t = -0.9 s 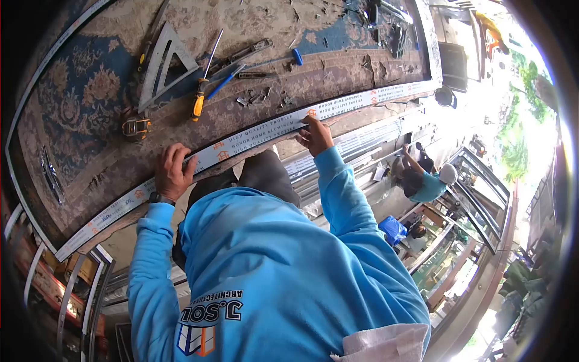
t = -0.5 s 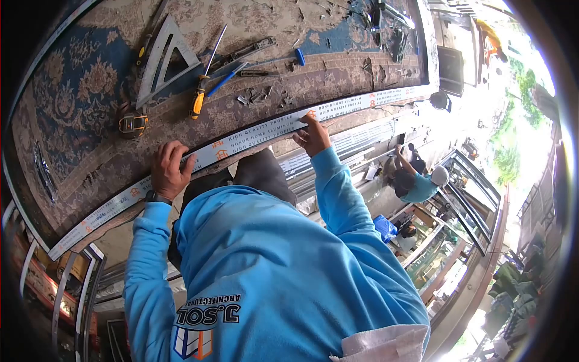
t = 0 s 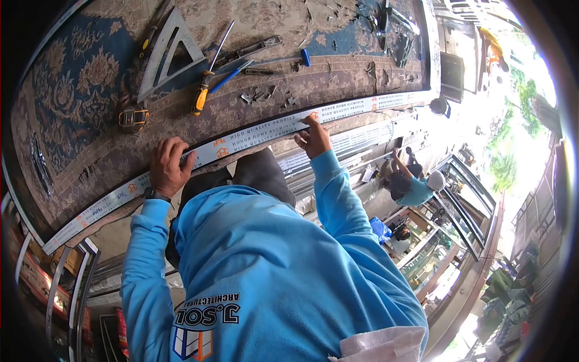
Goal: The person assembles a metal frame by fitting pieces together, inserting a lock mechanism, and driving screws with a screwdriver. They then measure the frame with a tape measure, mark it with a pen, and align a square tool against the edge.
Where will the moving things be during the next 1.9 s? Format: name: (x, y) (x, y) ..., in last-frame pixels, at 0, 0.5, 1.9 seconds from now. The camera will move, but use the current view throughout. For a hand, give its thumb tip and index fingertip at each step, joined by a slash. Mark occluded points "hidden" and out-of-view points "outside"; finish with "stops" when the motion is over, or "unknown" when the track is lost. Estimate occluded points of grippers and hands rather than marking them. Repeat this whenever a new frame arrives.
right hand: (304, 120)/(305, 120) (305, 119)/(307, 121) (246, 139)/(265, 142)

